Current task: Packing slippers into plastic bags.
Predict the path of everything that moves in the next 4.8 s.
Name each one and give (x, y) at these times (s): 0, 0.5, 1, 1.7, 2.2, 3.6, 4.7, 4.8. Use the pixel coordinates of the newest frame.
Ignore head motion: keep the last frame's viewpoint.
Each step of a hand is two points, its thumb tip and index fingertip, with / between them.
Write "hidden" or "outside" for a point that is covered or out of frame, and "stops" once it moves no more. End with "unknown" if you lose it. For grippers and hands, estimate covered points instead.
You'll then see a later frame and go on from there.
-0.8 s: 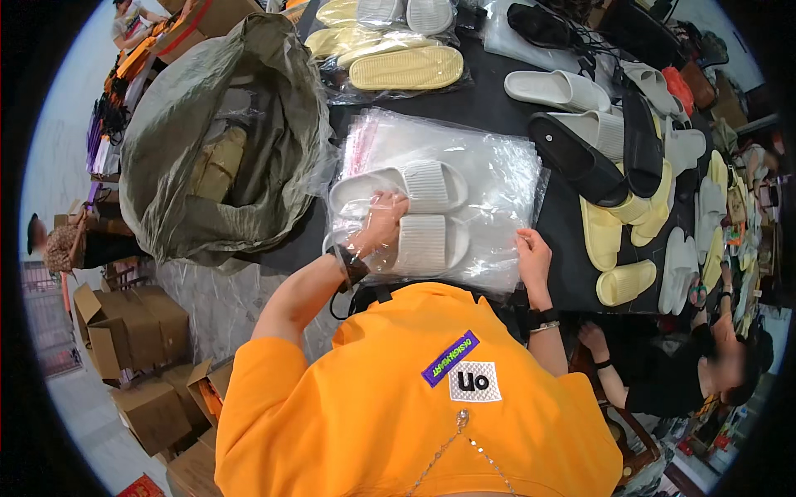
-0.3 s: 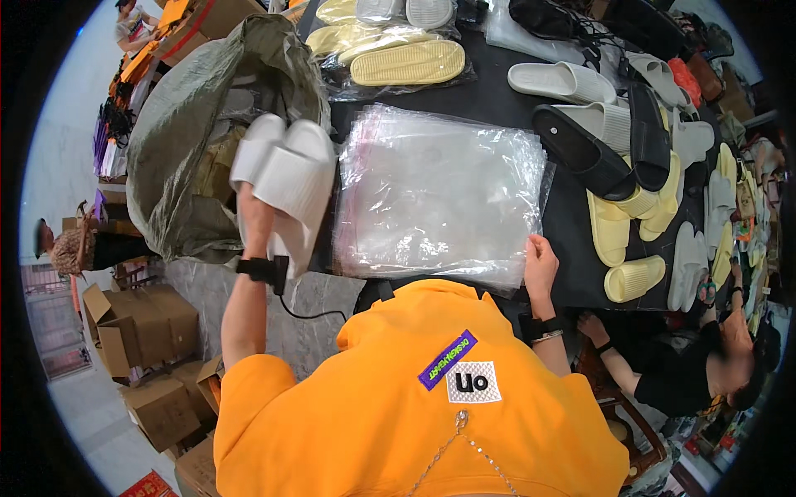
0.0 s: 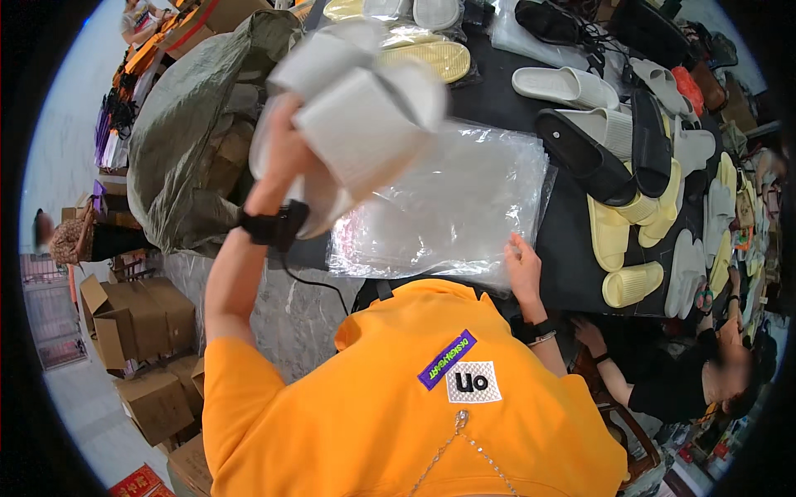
pair of white slippers: (346, 122) (433, 139) (391, 199) (358, 151) (444, 213) (422, 153) (422, 210) (422, 210)
left hand: (318, 119)/(313, 104) (431, 136)/(434, 129) (384, 208)/(388, 197) (353, 158)/(346, 136) (443, 216)/(449, 206) (411, 154)/(411, 147) (410, 211)/(418, 196) (410, 215)/(419, 200)
right hand: (508, 249)/(513, 236) (502, 250)/(503, 236) (504, 251)/(504, 239) (536, 251)/(536, 244) (507, 266)/(510, 255) (480, 248)/(493, 217) (473, 250)/(486, 220) (473, 250)/(487, 220)

